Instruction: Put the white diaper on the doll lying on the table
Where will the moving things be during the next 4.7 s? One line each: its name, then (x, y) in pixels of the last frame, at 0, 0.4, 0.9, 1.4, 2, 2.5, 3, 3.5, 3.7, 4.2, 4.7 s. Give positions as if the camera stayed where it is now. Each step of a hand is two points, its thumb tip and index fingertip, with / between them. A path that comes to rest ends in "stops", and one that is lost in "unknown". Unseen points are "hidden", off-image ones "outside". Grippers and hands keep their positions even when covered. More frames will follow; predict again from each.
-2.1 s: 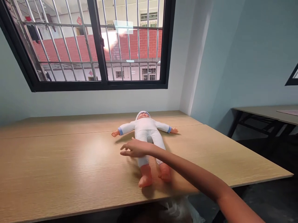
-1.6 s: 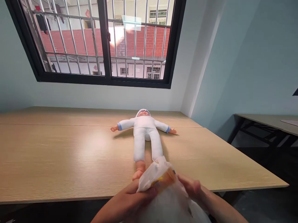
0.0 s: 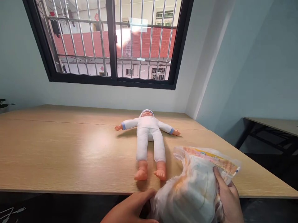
white diaper: (196, 187) (198, 186) (171, 177) (172, 180) stops
left hand: outside/(163, 201) (147, 175)/(146, 176) (140, 154)/(146, 155) (144, 155)/(142, 162) (154, 160)/(137, 146) (150, 162)/(137, 150) (146, 164)/(137, 157) (143, 164)/(137, 158) (150, 170)/(150, 174) (151, 177)/(157, 179) (153, 178)/(161, 178)
right hand: (211, 167)/(211, 166) (212, 167)/(209, 166) (183, 156)/(172, 154) (184, 158)/(173, 156) (183, 159)/(171, 156) (182, 160)/(173, 157) (182, 161)/(175, 156) (183, 160)/(174, 157) (182, 160)/(174, 158) (181, 161)/(173, 160) (178, 160)/(169, 158)

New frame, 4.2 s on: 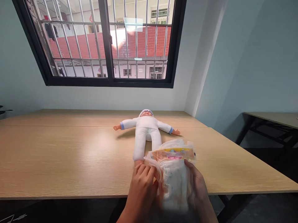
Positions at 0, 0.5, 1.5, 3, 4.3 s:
left hand: (151, 178)/(157, 180) (153, 179)/(160, 179) (157, 181)/(160, 181) (154, 177)/(159, 173) (138, 137)/(151, 139)
right hand: (180, 160)/(172, 159) (178, 160)/(169, 158) (181, 161)/(171, 157) (190, 161)/(180, 156) unknown

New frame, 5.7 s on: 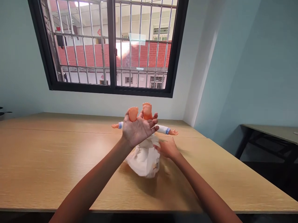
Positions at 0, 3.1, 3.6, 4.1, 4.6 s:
white diaper: (145, 159) hidden (147, 166) stops
baby doll in white outfit: (143, 129) (146, 137) stops
left hand: (135, 108)/(148, 109) (145, 136)/(145, 133) (141, 136)/(142, 136) (141, 136)/(142, 136) (139, 135)/(140, 139)

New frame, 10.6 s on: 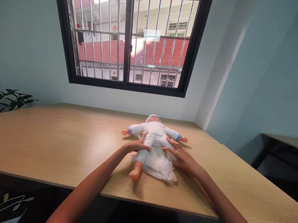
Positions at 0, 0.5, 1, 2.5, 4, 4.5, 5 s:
white diaper: (157, 164) (157, 162) (159, 151) (158, 133) (160, 135) (158, 136) (157, 136)
right hand: (176, 159)/(162, 150) (171, 161)/(159, 155) (170, 148)/(166, 150) (166, 130)/(165, 130) (172, 128)/(172, 129) (161, 131)/(160, 132) (162, 131)/(160, 132)

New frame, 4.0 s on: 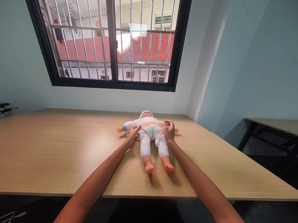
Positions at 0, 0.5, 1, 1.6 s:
left hand: (140, 126)/(139, 127) (147, 132)/(147, 133) (143, 132)/(140, 137) (143, 131)/(140, 135)
right hand: (164, 123)/(164, 123) (154, 126)/(153, 127) stops

